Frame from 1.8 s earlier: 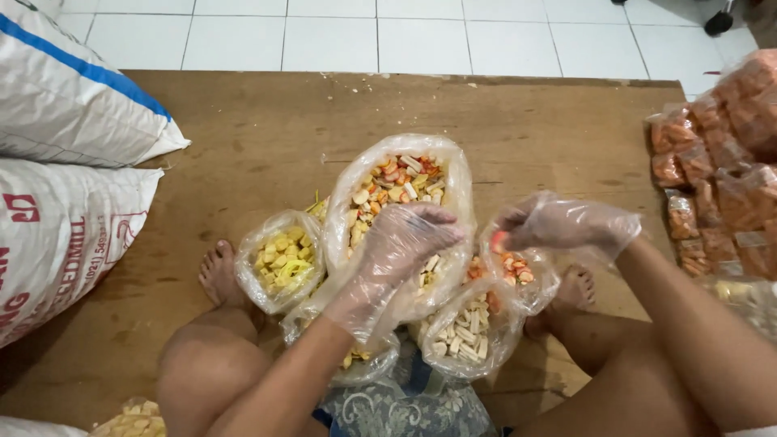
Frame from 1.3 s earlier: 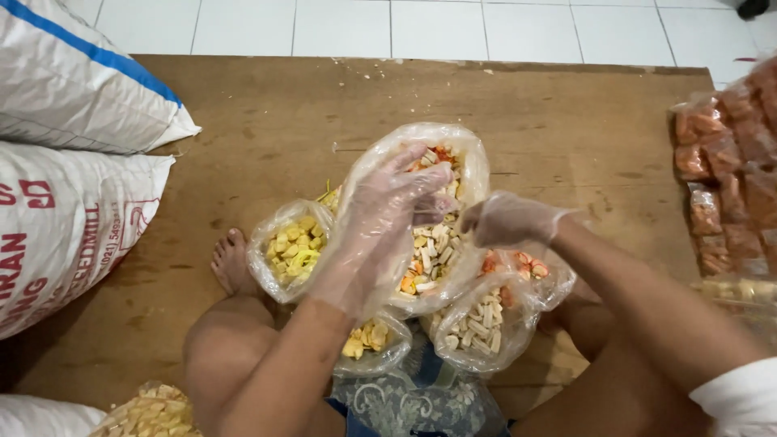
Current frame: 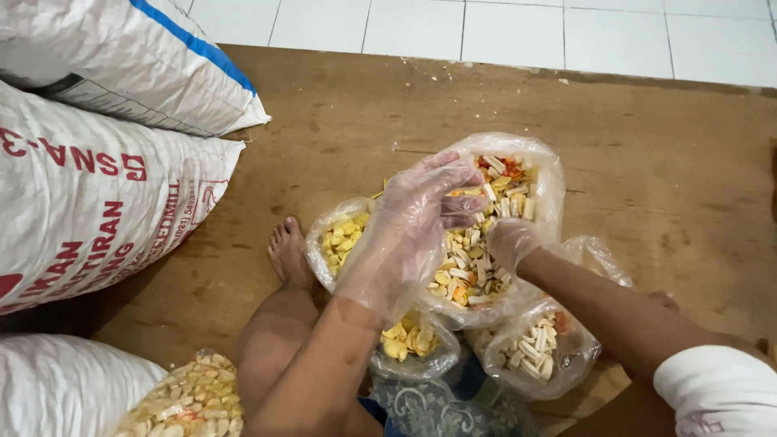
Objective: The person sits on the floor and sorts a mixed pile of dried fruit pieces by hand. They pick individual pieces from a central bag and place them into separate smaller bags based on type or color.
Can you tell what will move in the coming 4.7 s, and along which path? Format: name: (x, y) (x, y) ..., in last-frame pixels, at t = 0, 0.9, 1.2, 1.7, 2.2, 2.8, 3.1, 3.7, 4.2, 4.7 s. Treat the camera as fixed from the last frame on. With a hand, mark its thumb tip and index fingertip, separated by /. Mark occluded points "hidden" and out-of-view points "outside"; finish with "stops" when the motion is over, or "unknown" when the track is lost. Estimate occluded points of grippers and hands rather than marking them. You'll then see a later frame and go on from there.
left hand: (460, 169)/(465, 153) (470, 187)/(469, 174) (482, 187)/(478, 174) (446, 245)/(444, 253) (408, 225)/(400, 229) (444, 288)/(421, 279) (438, 277)/(427, 268) (393, 284)/(393, 299) (422, 266)/(421, 277) (444, 250)/(443, 253)
right hand: (501, 243)/(504, 249) (496, 291)/(505, 291) (469, 305)/(481, 306) (435, 238)/(450, 251) (456, 237)/(469, 248) (463, 233)/(450, 211) (467, 238)/(454, 216) (507, 241)/(510, 241) (499, 240)/(499, 237) (461, 218)/(458, 216)

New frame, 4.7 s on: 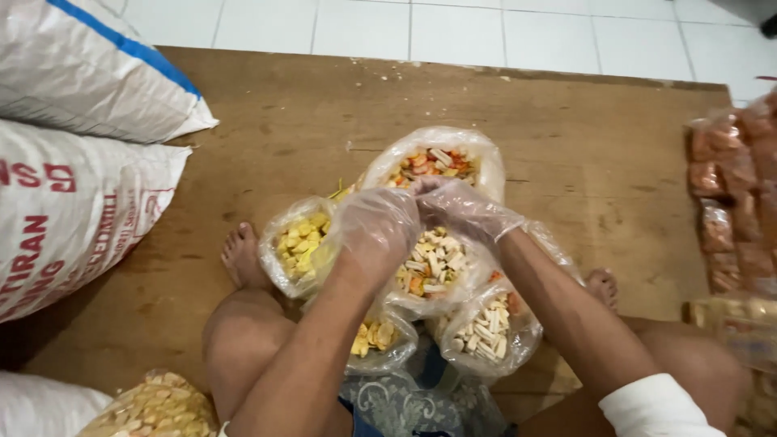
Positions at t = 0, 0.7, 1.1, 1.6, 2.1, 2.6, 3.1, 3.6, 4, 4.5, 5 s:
left hand: (395, 239)/(395, 243) (383, 259)/(385, 252) (371, 302)/(373, 292) (354, 291)/(355, 286) (349, 286)/(347, 285) (412, 327)/(403, 314) (398, 309)/(390, 310) (359, 317)/(365, 306) (379, 306)/(382, 292) (375, 306)/(383, 293) (416, 246)/(422, 242)
right hand: (407, 205)/(405, 204) (434, 246)/(432, 239) (430, 242)/(428, 238) (432, 247)/(430, 238) (411, 252)/(391, 253) (419, 327)/(415, 329) (419, 304)/(428, 314) (432, 276)/(427, 266) (414, 241)/(420, 238) (423, 243)/(423, 236) (428, 203)/(418, 182)

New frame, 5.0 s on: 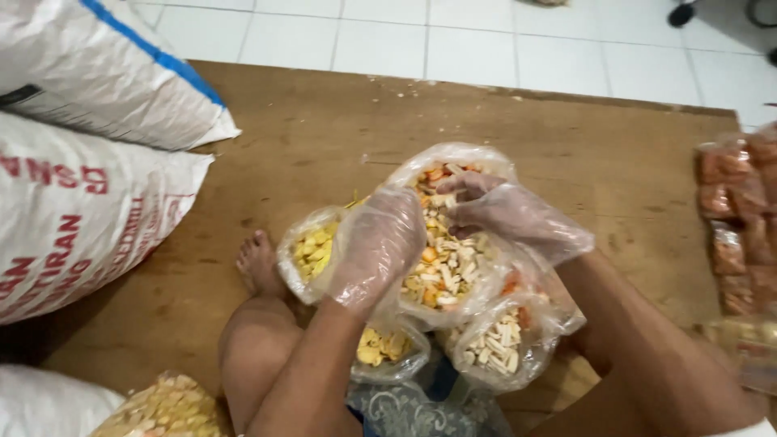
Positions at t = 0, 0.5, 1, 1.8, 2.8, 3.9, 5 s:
small bunch of pale dried fruit sticks: hidden (523, 238) (531, 228) (528, 255) hidden hidden hidden
left hand: (437, 254)/(441, 252) (527, 213)/(531, 212) (529, 235)/(533, 217) (525, 263)/(527, 244) (523, 246)/(522, 256) (403, 268)/(365, 274) (378, 240)/(382, 242)
right hand: (450, 213)/(440, 193) (546, 221)/(524, 208) (550, 236)/(532, 219) (535, 269)/(528, 259) (542, 275)/(532, 271) (454, 263)/(441, 246) (409, 206)/(404, 205)

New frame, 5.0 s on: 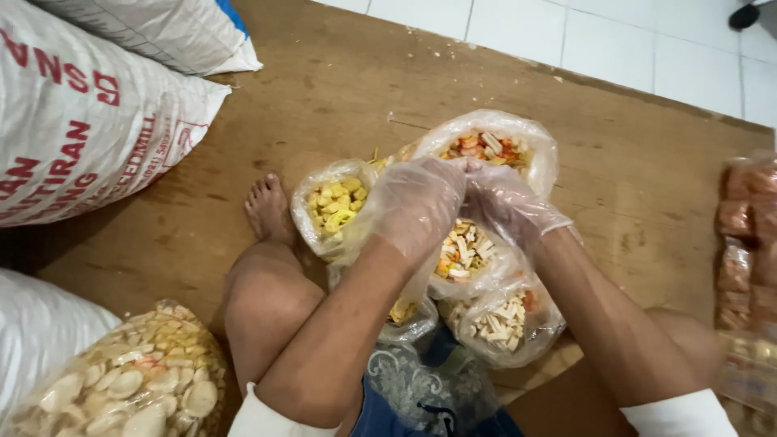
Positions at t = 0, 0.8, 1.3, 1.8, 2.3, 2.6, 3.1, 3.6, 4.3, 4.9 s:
yellow-orange dried fruit piece: hidden hidden hidden hidden (542, 233) (550, 227) (554, 224) (543, 221) (517, 209) (507, 195)
left hand: (406, 199)/(409, 202) (412, 195)/(415, 205) (433, 184)/(434, 191) (489, 202)/(485, 204) (536, 241)/(538, 244) (549, 228)/(540, 234) (541, 226)/(528, 236) (527, 224)/(523, 229) (495, 211)/(490, 223) (496, 205)/(486, 210)
right hand: (449, 167)/(441, 165) (448, 228)/(455, 227) (481, 220)/(493, 221) (644, 269)/(630, 267) (562, 261)/(553, 251) (560, 256)/(562, 237) (545, 234)/(553, 253) (547, 239)/(562, 255) (513, 220)/(525, 235) (502, 213)/(509, 211)

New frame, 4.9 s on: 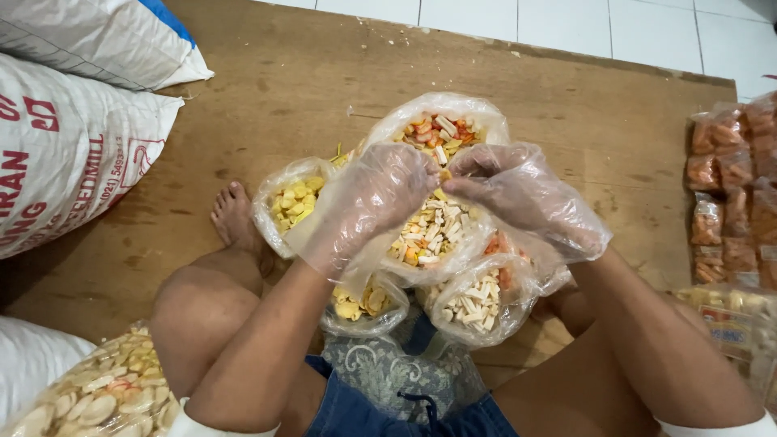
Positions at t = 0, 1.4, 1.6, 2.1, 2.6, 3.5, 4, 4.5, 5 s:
left hand: (435, 187)/(428, 193) (311, 250)/(322, 261) (317, 250)/(327, 259) (340, 229)/(350, 242) (382, 223)/(381, 236) (381, 221)/(385, 232) (428, 215)/(413, 199) (395, 188)/(396, 190) (386, 193)/(390, 204)
right hand: (437, 195)/(447, 192) (406, 243)/(386, 244) (399, 251)/(386, 248) (375, 229)/(376, 226) (394, 226)/(402, 232) (409, 237)/(418, 242) (447, 206)/(434, 209) (426, 184)/(434, 228) (435, 225)/(419, 218)

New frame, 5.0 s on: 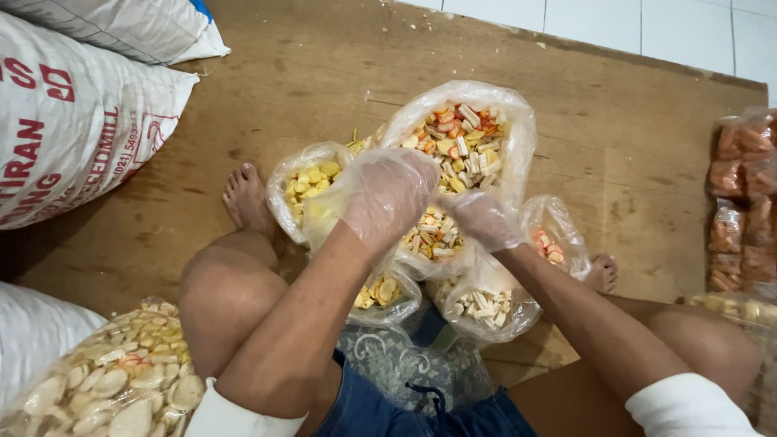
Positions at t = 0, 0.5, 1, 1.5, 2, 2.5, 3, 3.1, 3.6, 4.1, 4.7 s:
left hand: (408, 183)/(411, 194) (402, 178)/(406, 191) (402, 180)/(405, 187) (454, 218)/(440, 213) (436, 201)/(428, 200) (415, 189)/(419, 193) (420, 186)/(422, 196) (417, 188)/(419, 197) (424, 189)/(421, 202) (415, 187)/(415, 198) (411, 192)/(409, 207)
right hand: (454, 218)/(437, 210) (446, 265)/(443, 257) (429, 238)/(432, 231) (458, 203)/(462, 211) (432, 234)/(452, 231) (457, 234)/(453, 228) (447, 232)/(448, 232) (446, 232)/(451, 232) (444, 220)/(441, 221) (446, 222)/(448, 230) (450, 219)/(453, 220)

